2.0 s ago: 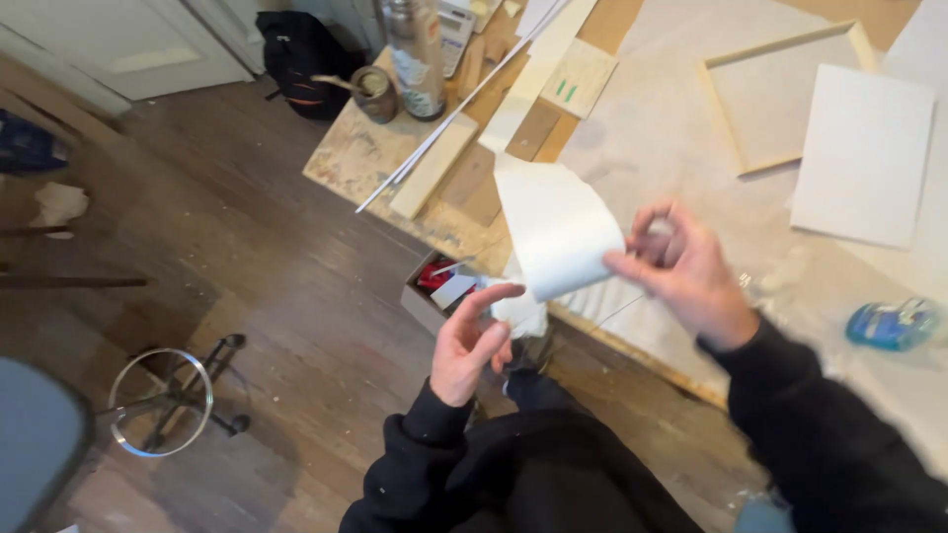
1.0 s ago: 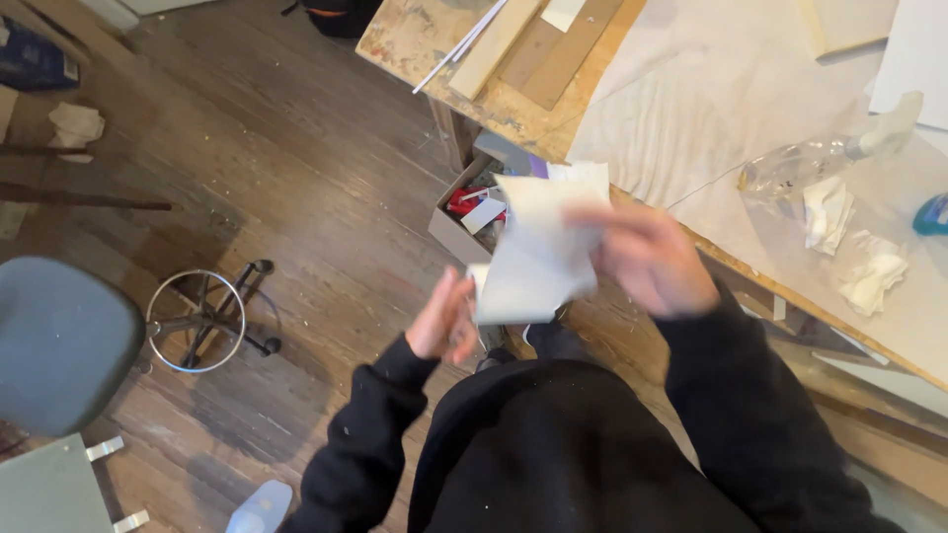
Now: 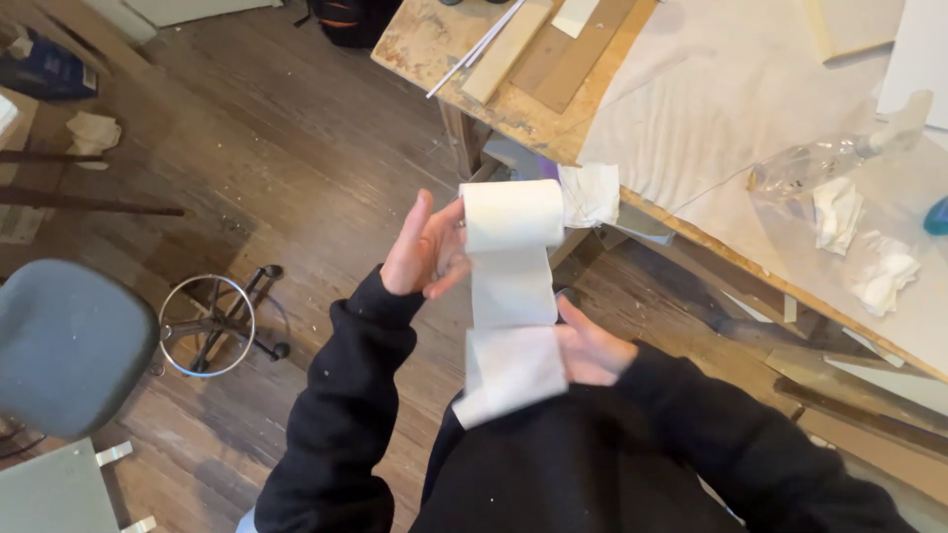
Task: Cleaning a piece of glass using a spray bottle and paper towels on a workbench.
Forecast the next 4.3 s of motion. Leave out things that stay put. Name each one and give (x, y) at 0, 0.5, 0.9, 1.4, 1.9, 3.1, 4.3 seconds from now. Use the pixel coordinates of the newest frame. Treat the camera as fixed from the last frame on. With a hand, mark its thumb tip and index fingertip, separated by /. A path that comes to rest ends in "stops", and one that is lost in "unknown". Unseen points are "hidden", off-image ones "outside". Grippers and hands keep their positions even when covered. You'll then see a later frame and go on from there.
white paper roll: (512, 215) (500, 246) (594, 319) (667, 219) (805, 344) (666, 319) (682, 311)
flat folded paper towel: hidden hidden hidden hidden (922, 328) outside outside
left hand: (416, 197)/(496, 195) (430, 217)/(491, 229) (495, 282)/(567, 286) (590, 204)/(634, 195) (788, 348)/(793, 346) (655, 318)/(643, 319) (621, 273)/(653, 293)
right hand: (573, 290)/(520, 328) (673, 236)/(570, 270) (617, 228)/(597, 192) (680, 290)/(596, 303) (940, 339)/(944, 317) (762, 309)/(732, 292) (701, 280)/(638, 296)

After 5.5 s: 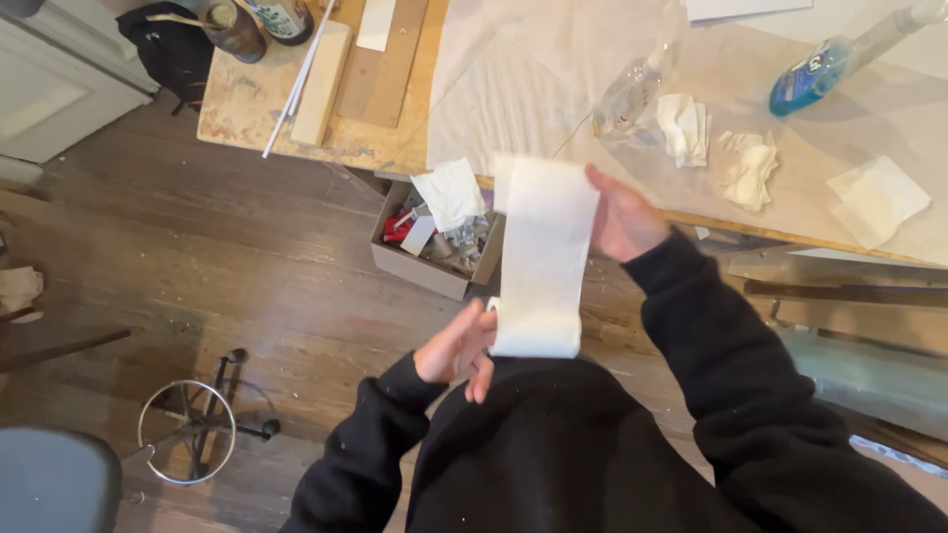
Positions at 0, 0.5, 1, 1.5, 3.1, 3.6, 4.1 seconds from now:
white paper roll: (535, 329) (555, 277) (504, 223) (537, 321) outside outside outside
left hand: (467, 297)/(522, 312) (466, 259)/(534, 265) (422, 197)/(491, 212) (488, 272)/(526, 303) outside (386, 258)/(390, 250) (434, 220)/(448, 209)
right hand: (601, 174)/(558, 189) (575, 212)/(511, 255) (620, 282)/(568, 299) (743, 180)/(620, 184) unknown

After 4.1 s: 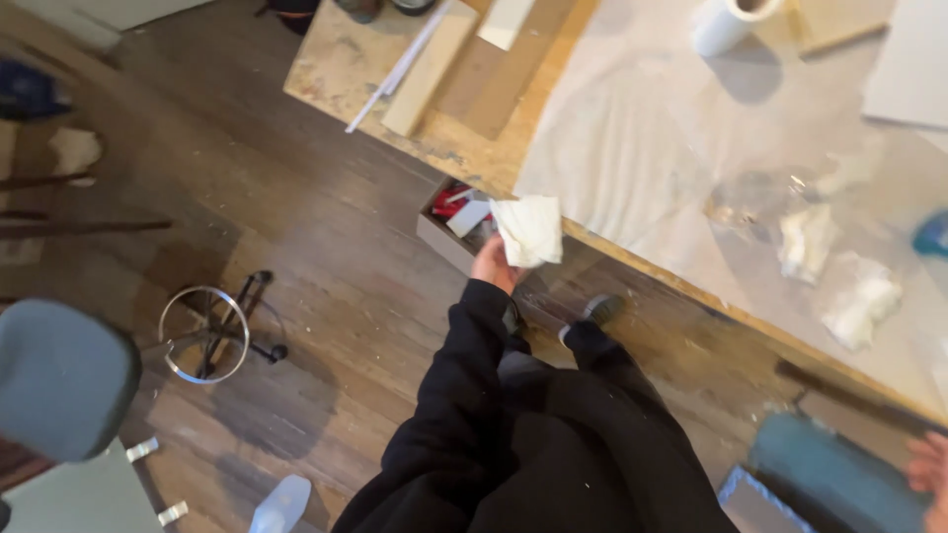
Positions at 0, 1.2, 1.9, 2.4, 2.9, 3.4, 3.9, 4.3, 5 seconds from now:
clear glass pane: (615, 178) (646, 160) (607, 140) (575, 121) (554, 137) (560, 141) (561, 139) (555, 134) (564, 131)
blue spray bottle: (933, 234) (933, 234) (933, 234) (815, 264) (662, 302) (668, 295) (666, 295) (670, 280) (639, 302)
wrinkled folded paper towel: (529, 230) (555, 134) (544, 97) (547, 76) (518, 89) (509, 91) (506, 87) (506, 93) (513, 89)
left hand: (500, 238)/(516, 228) (483, 134)/(485, 116) (492, 98)/(483, 71) (529, 99)/(527, 67) (491, 78)/(508, 53) (465, 89)/(477, 74) (469, 52)/(477, 57) (468, 70)/(486, 60) (473, 65)/(491, 56)
right hand: (941, 437)/(928, 423) outside outside unknown

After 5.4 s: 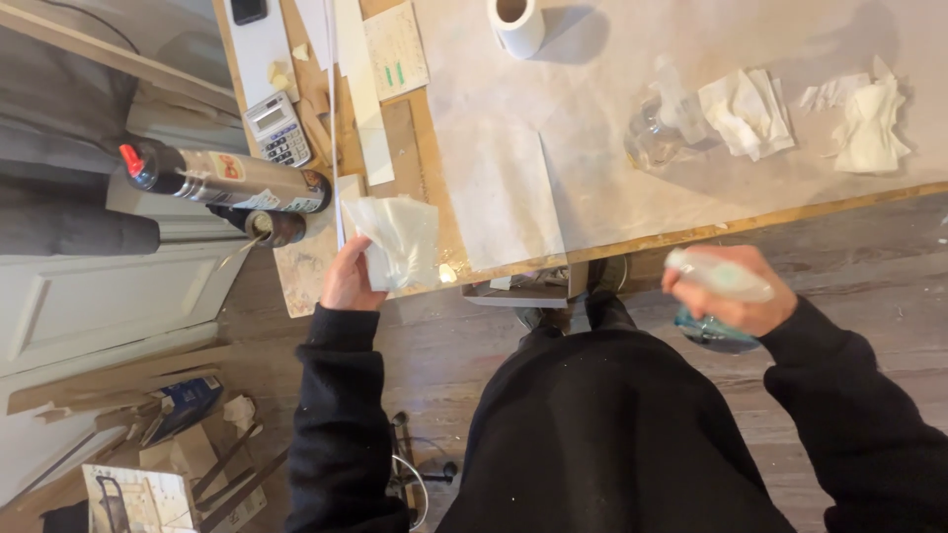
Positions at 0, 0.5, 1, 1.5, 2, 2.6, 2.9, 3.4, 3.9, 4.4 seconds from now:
blue spray bottle: (717, 301) (875, 288) outside (693, 53) stops
crumpled paper towel wad: (870, 123) (870, 123) (870, 123) (860, 116) (628, 266) (547, 156) (542, 150) (477, 158) (550, 171) (313, 167)
left hand: (364, 240)/(383, 221) (351, 247)/(374, 232) (344, 251)/(364, 236) (345, 254)/(366, 239) (356, 240)/(386, 224) (355, 240)/(390, 229) (348, 241)/(387, 228) (370, 245)/(388, 228) (377, 241)/(380, 219) (396, 250)/(397, 233)
right hand: (685, 297)/(673, 292) (886, 266)/(851, 246) outside (862, 135)/(889, 105) (648, 267)/(628, 246) (546, 157)/(551, 144) (535, 154)/(534, 140) (472, 169)/(463, 148) (553, 176)/(546, 159) (353, 187)/(327, 173)

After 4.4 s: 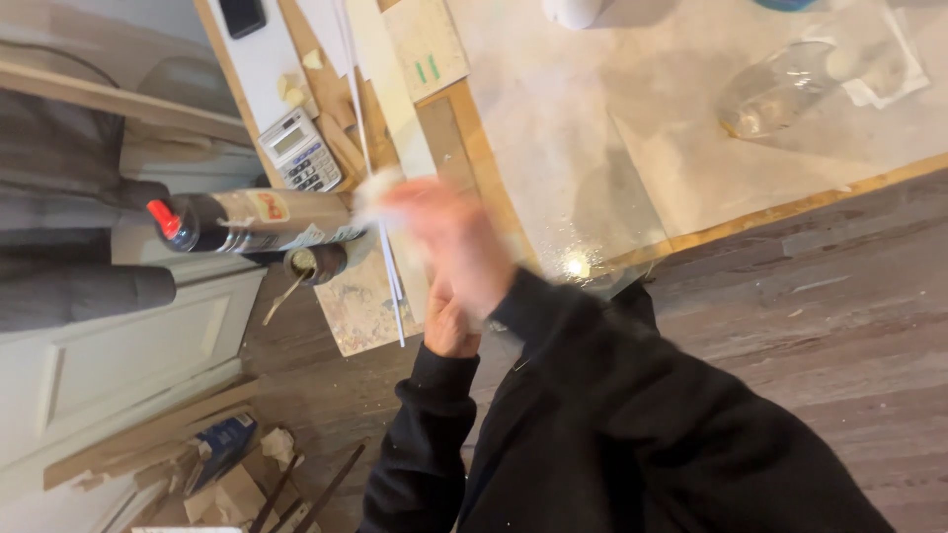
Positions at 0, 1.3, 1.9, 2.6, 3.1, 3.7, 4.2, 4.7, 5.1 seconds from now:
wrinkled folded paper towel: hidden (478, 285) (480, 299) (483, 265) (478, 284) stops
crumpled paper towel wad: (376, 197) (603, 142) (429, 203) (390, 306) (570, 218) (632, 220) (656, 236) (490, 355) (527, 286)
left hand: (467, 273)/(464, 254) (443, 280)/(446, 252) (451, 280)/(458, 251) (435, 291)/(450, 266) (436, 286)/(451, 257) (435, 284)/(448, 253) (438, 284)/(450, 252) stops
right hand: (426, 213)/(396, 201) (628, 142)/(603, 132) (464, 203)/(440, 192) (436, 290)/(412, 285) (580, 243)/(564, 226) (634, 243)/(621, 226) (657, 246)/(643, 231) (544, 355)/(518, 342) (552, 314)/(536, 305)

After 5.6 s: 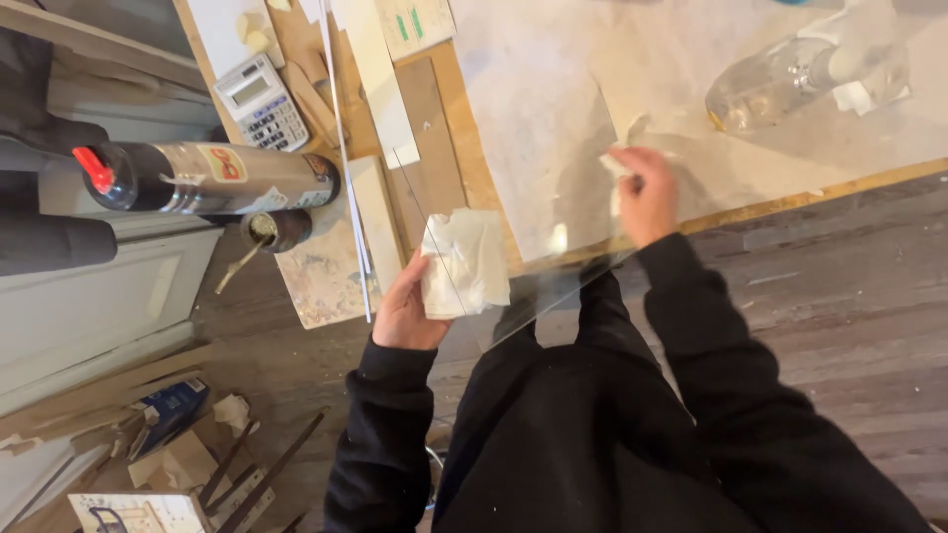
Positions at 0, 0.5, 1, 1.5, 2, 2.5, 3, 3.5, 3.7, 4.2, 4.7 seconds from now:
clear glass pane: (521, 215) (526, 217) (519, 222) (530, 229) (520, 228) (521, 221) (502, 227) (511, 223) (507, 211) (502, 218) (502, 222)
wrinkled folded paper towel: (465, 262) (467, 266) (471, 248) (449, 270) (454, 270) (458, 265) (430, 287) (459, 242) (446, 257) (435, 263) (441, 248)
crumpled paper towel wad: (618, 175) (600, 151) (319, 247) (663, 106) stops
creased paper towel wad: (871, 80) (871, 80) (871, 80) (871, 80) (850, 123) (603, 99) (404, 209) (319, 213) (574, 114) (452, 165) (340, 255)
left hand: (421, 263)/(436, 230) (422, 266)/(438, 232) (418, 266)/(438, 241) (409, 268)/(429, 248) (417, 268)/(439, 238) (421, 267)/(430, 227) (408, 267)/(419, 232) (410, 273)/(416, 235) (406, 262)/(415, 224) (393, 272)/(406, 243) (394, 269)/(416, 240)
right hand: (619, 186)/(602, 158) (594, 152)/(580, 123) (391, 254)/(359, 223) (726, 169)/(712, 160) (832, 149)/(841, 120) (604, 119)/(600, 87) (441, 201)/(419, 171) (374, 222)/(329, 191) (579, 136)/(562, 100) (470, 201)/(453, 154) (396, 250)/(364, 238)

